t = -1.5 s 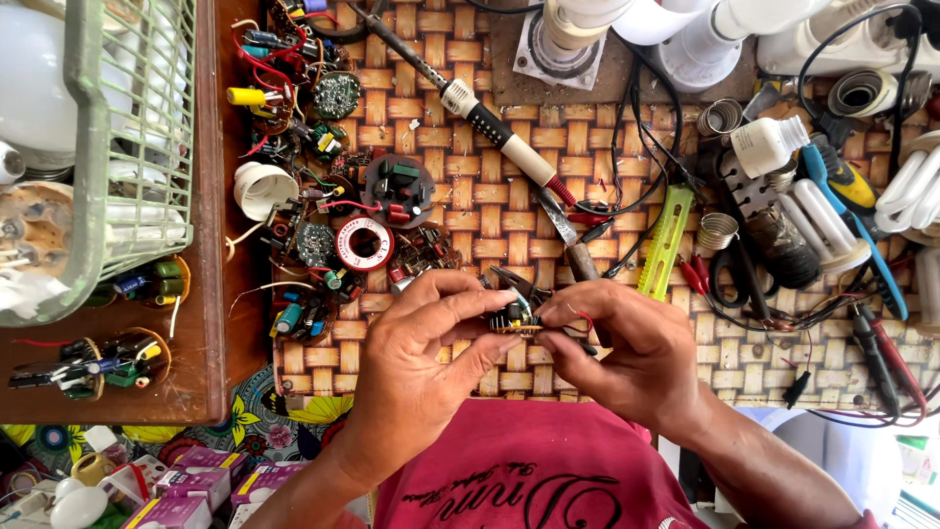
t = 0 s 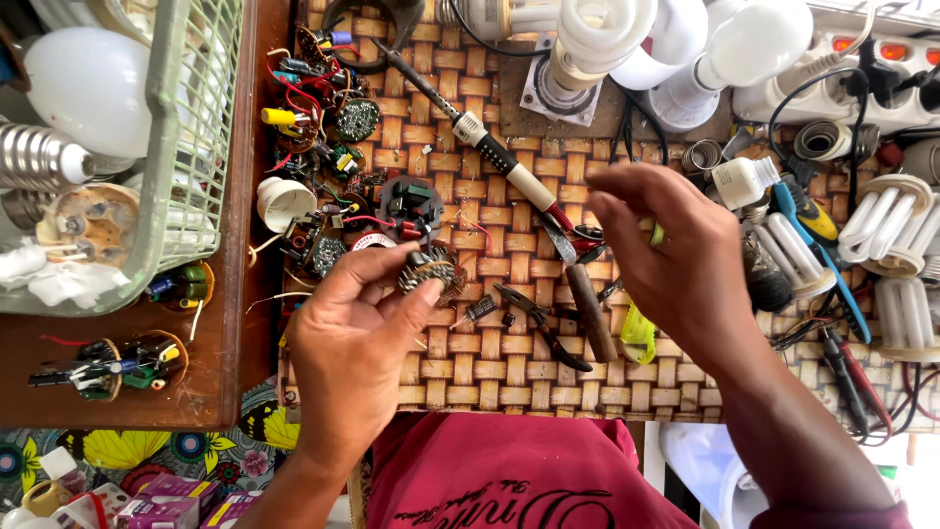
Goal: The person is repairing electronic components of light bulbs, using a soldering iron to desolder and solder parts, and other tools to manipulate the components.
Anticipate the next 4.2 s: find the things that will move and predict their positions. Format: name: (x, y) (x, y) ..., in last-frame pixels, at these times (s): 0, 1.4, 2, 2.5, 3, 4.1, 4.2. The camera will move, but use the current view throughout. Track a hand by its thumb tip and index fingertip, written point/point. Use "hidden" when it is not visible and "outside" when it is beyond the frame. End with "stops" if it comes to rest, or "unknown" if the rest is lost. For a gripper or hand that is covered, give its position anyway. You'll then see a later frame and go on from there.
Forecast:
small round circuit board: (427, 272) (418, 243) (418, 246) (422, 249) stops
soldering iron: (482, 141) (548, 279) (550, 277) (551, 280) (556, 282) stops
left hand: (435, 291)/(409, 250) (427, 254)/(412, 219) stops
right hand: (600, 200)/(594, 185) (559, 297)/(562, 254) (558, 296)/(559, 253) (559, 297)/(558, 254) (564, 301)/(567, 256) (565, 304)/(567, 264) (564, 305)/(566, 265)

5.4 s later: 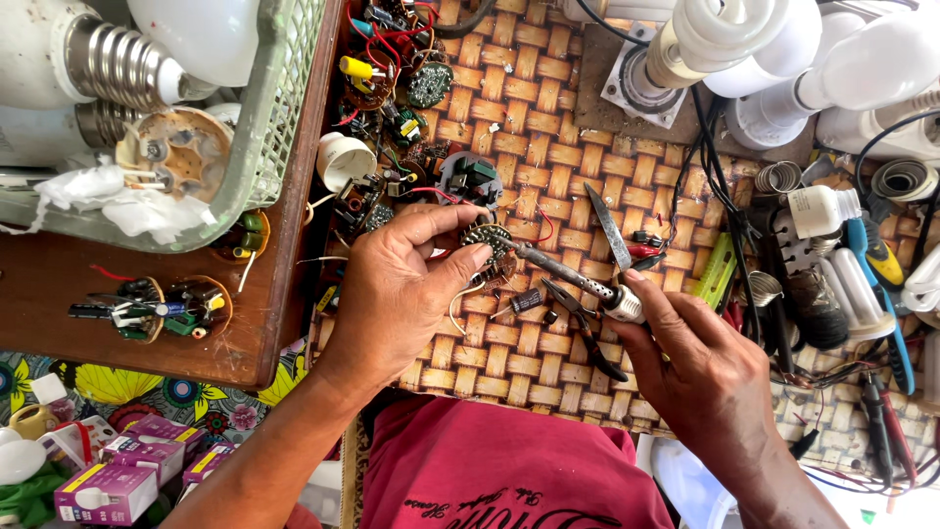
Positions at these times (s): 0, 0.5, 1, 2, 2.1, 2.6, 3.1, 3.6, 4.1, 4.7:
small round circuit board: (486, 242) (496, 244) (516, 286) (505, 285) (502, 282) (500, 272) (494, 270) (499, 267) stops
soldering iron: (620, 301) (630, 307) (649, 329) (642, 326) (642, 327) (643, 326) (635, 323) stops
left hand: (484, 250)/(482, 211) (493, 262)/(495, 220) (504, 297)/(511, 264) (502, 305)/(496, 262) (504, 302)/(493, 261) (503, 292)/(493, 253) (495, 285)/(490, 244) (503, 294)/(493, 245) stops
right hand: (619, 321)/(632, 279) (627, 321)/(644, 281) (640, 342)/(671, 303) (638, 345)/(656, 302) (635, 343)/(654, 301) (635, 343)/(655, 299) (628, 339)/(646, 299) (629, 338)/(645, 295) (631, 341)/(649, 296) (624, 341)/(638, 298)

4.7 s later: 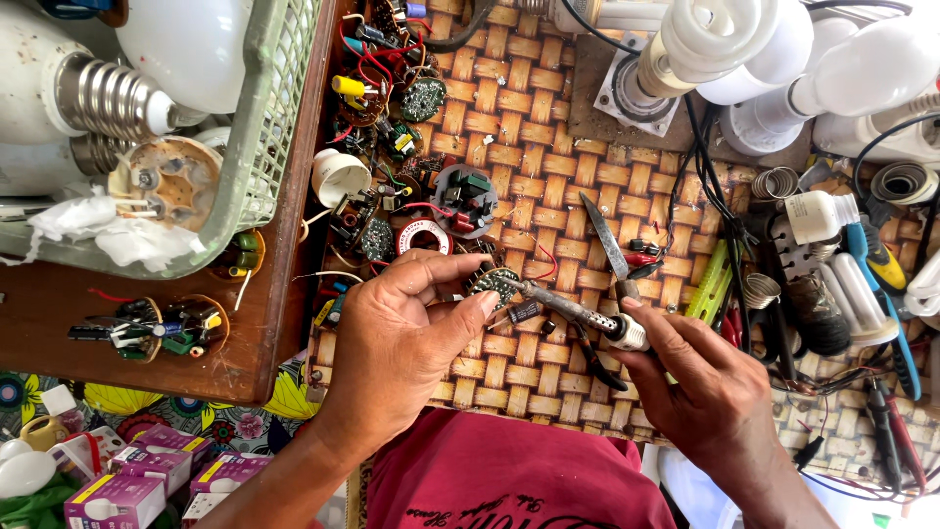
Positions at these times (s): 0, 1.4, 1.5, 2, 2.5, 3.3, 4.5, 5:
small round circuit board: (495, 285) (423, 277) (442, 283) (448, 274) (457, 274) (468, 268) (486, 287) (474, 271)
soldering iron: (624, 331) (547, 124) stops
left hand: (493, 303)/(488, 263) (420, 294)/(409, 253) (439, 299)/(431, 257) (443, 288)/(433, 253) (454, 287)/(445, 253) (467, 281)/(457, 248) (486, 298)/(476, 267) (472, 282)/(457, 253)
right hand: (619, 351)/(632, 307) (549, 283)/(545, 273) (546, 291)/(550, 276) (547, 282)/(544, 279) (544, 312)/(513, 301) (517, 317)/(493, 308) (501, 320)/(521, 296) (518, 320)/(528, 319)

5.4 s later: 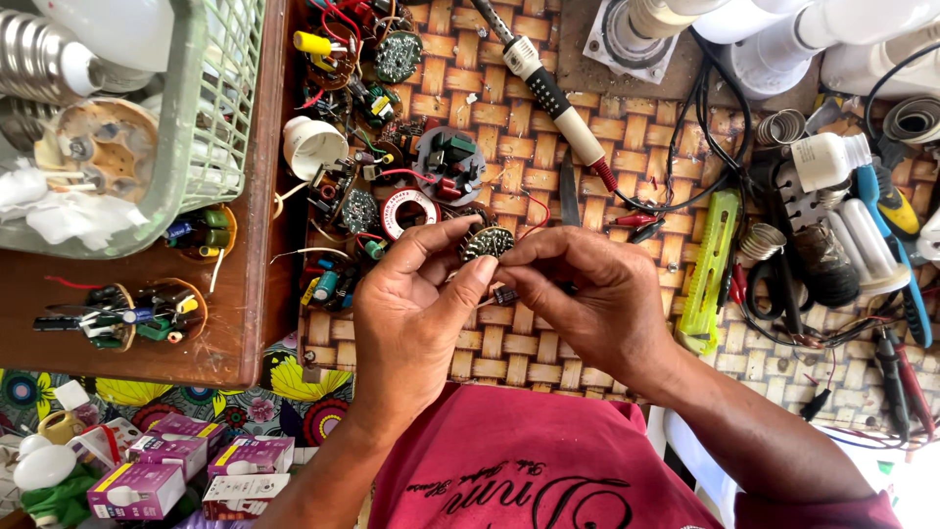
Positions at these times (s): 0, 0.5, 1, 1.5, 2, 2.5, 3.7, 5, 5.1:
small round circuit board: (486, 244) (486, 245) (485, 246) (487, 247) (488, 249) (489, 244) (478, 247) (465, 233) (466, 233)
soldering iron: (532, 72) (532, 72) (532, 72) (532, 72) (532, 72) (532, 72) (529, 72) (625, 270) (626, 270)
left hand: (488, 264)/(478, 221) (483, 258)/(478, 224) (484, 257)/(480, 221) (491, 256)/(488, 223) (492, 255)/(492, 225) (485, 248)/(490, 217) (481, 250)/(479, 220) (469, 239)/(466, 208) (469, 239)/(466, 208)
right hand: (503, 275)/(510, 265) (499, 276)/(505, 269) (498, 277)/(505, 268) (502, 274)/(509, 268) (501, 276)/(509, 268) (500, 274)/(508, 266) (536, 125)/(564, 82) (618, 286)/(638, 251) (616, 285)/(640, 252)

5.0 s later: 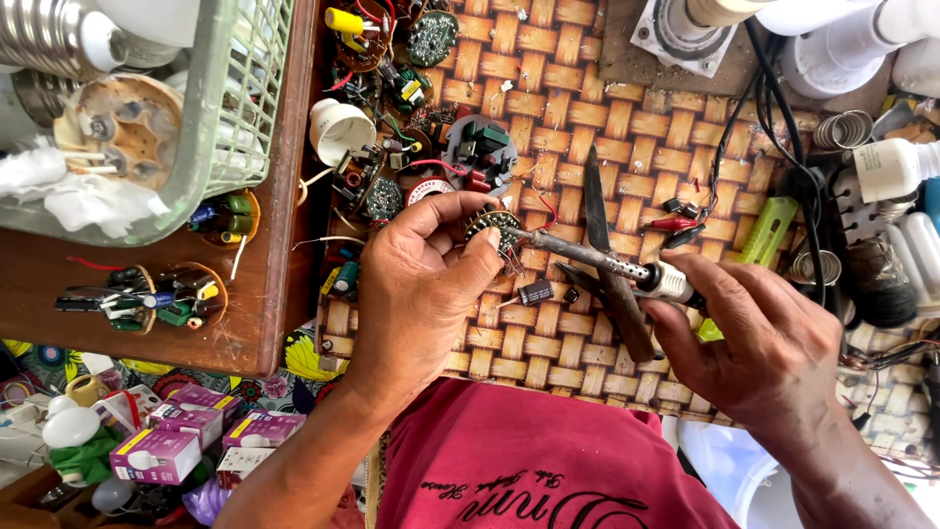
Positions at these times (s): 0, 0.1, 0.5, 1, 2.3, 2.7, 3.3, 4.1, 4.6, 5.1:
small round circuit board: (492, 231) (493, 230) (494, 232) (495, 232) (493, 245) stops
soldering iron: (661, 279) (663, 279) (662, 279) (656, 283) (659, 296) stops
left hand: (497, 237)/(494, 204) (497, 237)/(494, 204) (498, 238)/(495, 204) (496, 235)/(495, 206) (491, 253)/(489, 216) (490, 254)/(488, 214) (491, 254)/(491, 222) stops
right hand: (652, 294)/(676, 259) (649, 293)/(678, 260) (650, 293)/(675, 263) (644, 294)/(663, 263) (648, 309)/(675, 274) (653, 313)/(677, 278) (656, 320)/(677, 278) (649, 326)/(671, 279) stops

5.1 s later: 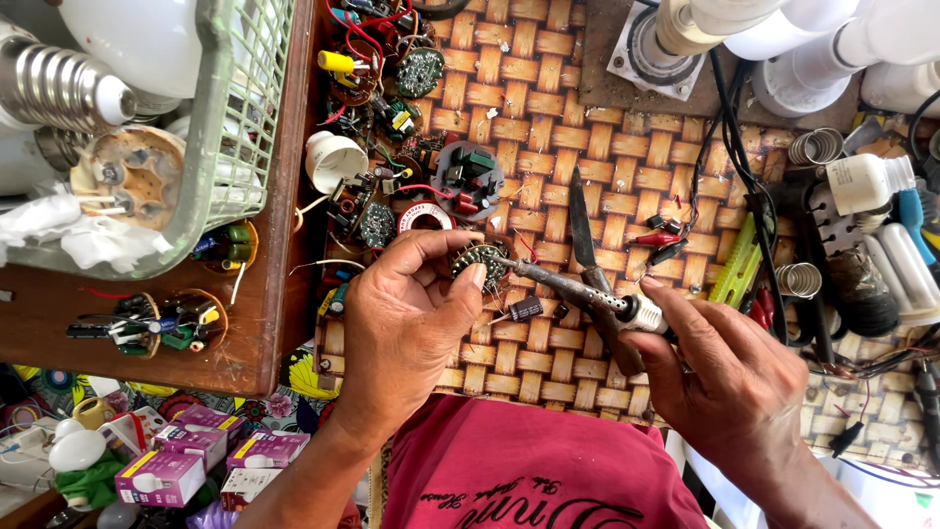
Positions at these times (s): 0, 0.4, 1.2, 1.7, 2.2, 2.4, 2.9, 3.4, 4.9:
small round circuit board: (479, 267) (479, 267) (515, 263) (511, 264) (510, 266) (511, 265) (502, 270) (494, 262) (486, 258)
soldering iron: (637, 312) (638, 313) (576, 274) (564, 271) (560, 274) (559, 274) (554, 281) (670, 316) (631, 317)
left hand: (478, 270)/(477, 241) (480, 273)/(475, 239) (514, 269)/(505, 239) (513, 276)/(497, 238) (514, 275)/(500, 237) (514, 275)/(499, 239) (507, 273)/(496, 242) (495, 271)/(486, 239) (489, 267)/(474, 234)
right hand: (631, 332)/(651, 288) (632, 334)/(651, 290) (535, 300)/(551, 280) (539, 292)/(549, 287) (535, 295)/(548, 292) (537, 295)/(546, 287) (528, 305)/(547, 288) (649, 333)/(678, 291) (614, 329)/(642, 292)

